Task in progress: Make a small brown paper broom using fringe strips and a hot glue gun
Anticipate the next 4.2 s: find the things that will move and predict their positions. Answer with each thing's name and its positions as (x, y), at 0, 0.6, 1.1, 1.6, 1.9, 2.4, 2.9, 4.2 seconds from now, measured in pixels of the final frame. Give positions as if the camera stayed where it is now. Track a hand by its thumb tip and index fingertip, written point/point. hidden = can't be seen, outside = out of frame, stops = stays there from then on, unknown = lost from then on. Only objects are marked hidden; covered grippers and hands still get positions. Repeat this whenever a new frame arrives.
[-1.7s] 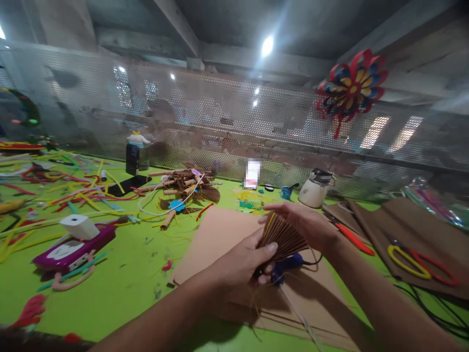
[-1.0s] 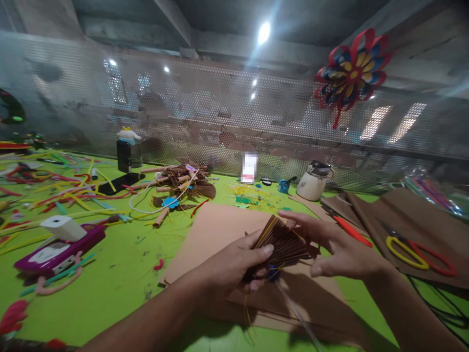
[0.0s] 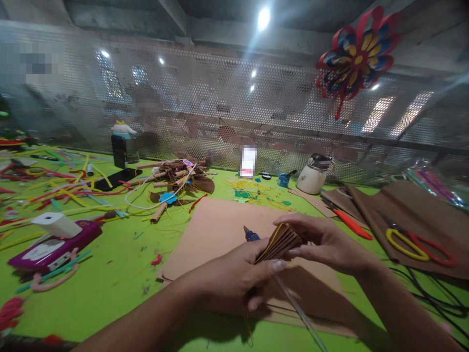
brown pleated paper broom with yellow string: (277, 248) (277, 251) (280, 248) (271, 257) (272, 273) (275, 267) (261, 242) (216, 270)
left hand: (289, 265)/(294, 267) (274, 240)/(284, 260) (285, 247)/(286, 267) (273, 233)/(292, 269) (279, 252)/(296, 286) (281, 257)/(290, 270) (268, 238)/(266, 247) (226, 264)/(231, 265)
right hand: (291, 256)/(276, 227) (302, 255)/(282, 215) (298, 250)/(282, 227) (301, 247)/(293, 238) (304, 250)/(300, 237) (305, 245)/(295, 234) (289, 222)/(278, 215) (274, 272)/(259, 248)

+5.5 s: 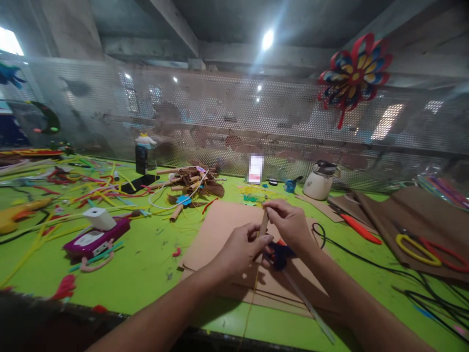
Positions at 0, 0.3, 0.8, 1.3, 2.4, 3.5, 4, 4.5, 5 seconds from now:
brown pleated paper broom with yellow string: (262, 233) (259, 232) (260, 234) (259, 235) (238, 216) (245, 220) (251, 231) stops
blue hot glue gun: (278, 254) (278, 254) (278, 254) (278, 254) (278, 254) (304, 224) (300, 236) (304, 229) (305, 237)
left hand: (275, 236)/(272, 236) (269, 229)/(266, 241) (267, 232)/(268, 242) (265, 232)/(269, 240) (240, 214)/(245, 214) (247, 221)/(251, 223) (256, 228)/(259, 240) (255, 227)/(263, 238) (257, 224)/(262, 238)
right hand: (268, 209)/(262, 208) (265, 211)/(258, 211) (266, 211)/(259, 211) (264, 209)/(258, 209) (236, 272)/(243, 288) (299, 232)/(291, 231) (300, 242)/(292, 250) (303, 233)/(297, 246) (303, 241)/(296, 253)

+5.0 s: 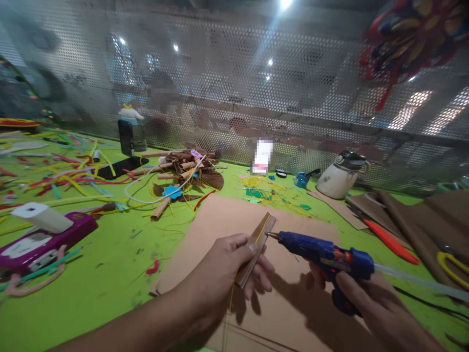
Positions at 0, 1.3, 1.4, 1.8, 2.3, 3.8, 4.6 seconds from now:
blue hot glue gun: (330, 260) (332, 260) (333, 255) (338, 247) (338, 249) (348, 246) (343, 250)
right hand: (331, 271)/(316, 282) (331, 270)/(317, 290) (333, 264)/(318, 285) (339, 255)/(326, 276) (341, 260)/(325, 279) (354, 252)/(327, 253) (349, 256)/(324, 256)

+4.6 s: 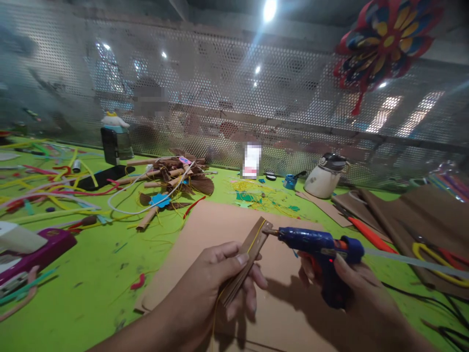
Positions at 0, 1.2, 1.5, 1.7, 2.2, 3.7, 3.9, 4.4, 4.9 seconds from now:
blue hot glue gun: (325, 250) (329, 255) (331, 252) (328, 261) (327, 263) (324, 282) (327, 269) (327, 261) (328, 247)
right hand: (331, 255)/(309, 257) (331, 265)/(321, 283) (331, 263)/(322, 281) (327, 267)/(321, 283) (330, 269)/(323, 283) (321, 293)/(313, 286) (321, 280)/(313, 279) (324, 275)/(318, 284) (324, 255)/(319, 271)

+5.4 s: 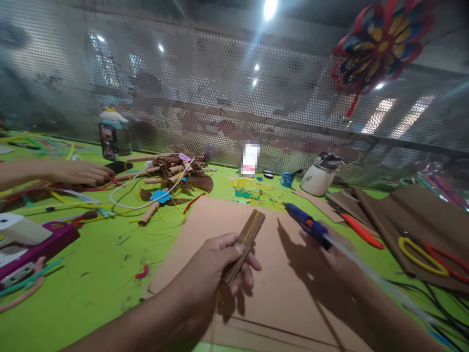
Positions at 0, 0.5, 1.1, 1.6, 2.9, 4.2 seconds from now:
brown pleated paper broom with yellow string: (244, 247) (241, 246) (264, 278) (270, 295) (261, 314) (262, 292)
blue hot glue gun: (310, 227) (279, 229) (286, 234) stops
left hand: (249, 247)/(254, 256) (244, 251)/(250, 260) (268, 286)/(273, 310) (269, 300)/(284, 313) (283, 300)/(285, 320) (284, 280)/(274, 296)
right hand: (304, 236)/(303, 236) (292, 229)/(282, 218) (287, 274)/(281, 263) (312, 296)/(290, 290) (295, 296)/(290, 297) (274, 271)/(268, 258)

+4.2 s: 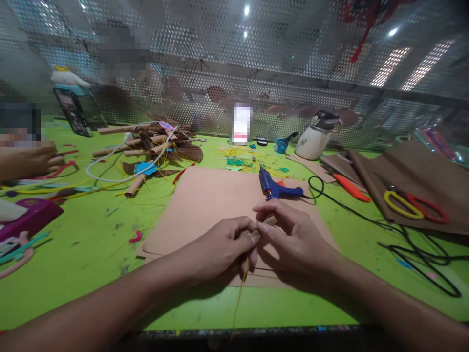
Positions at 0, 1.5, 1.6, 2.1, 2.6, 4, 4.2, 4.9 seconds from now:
brown pleated paper broom with yellow string: (248, 244) (244, 247) (239, 250) (219, 204) (206, 195) (198, 191) (200, 192) (209, 209)
left hand: (268, 232)/(259, 246) (266, 229)/(260, 250) (266, 229)/(261, 248) (221, 188)/(229, 191) (205, 175)/(215, 180) (198, 172)/(206, 175) (199, 172)/(208, 176) (211, 177)/(231, 186)
right hand: (260, 226)/(255, 215) (268, 220)/(256, 202) (266, 217)/(257, 199) (238, 238)/(228, 253) (199, 284)/(217, 301) (216, 321)/(235, 338) unknown

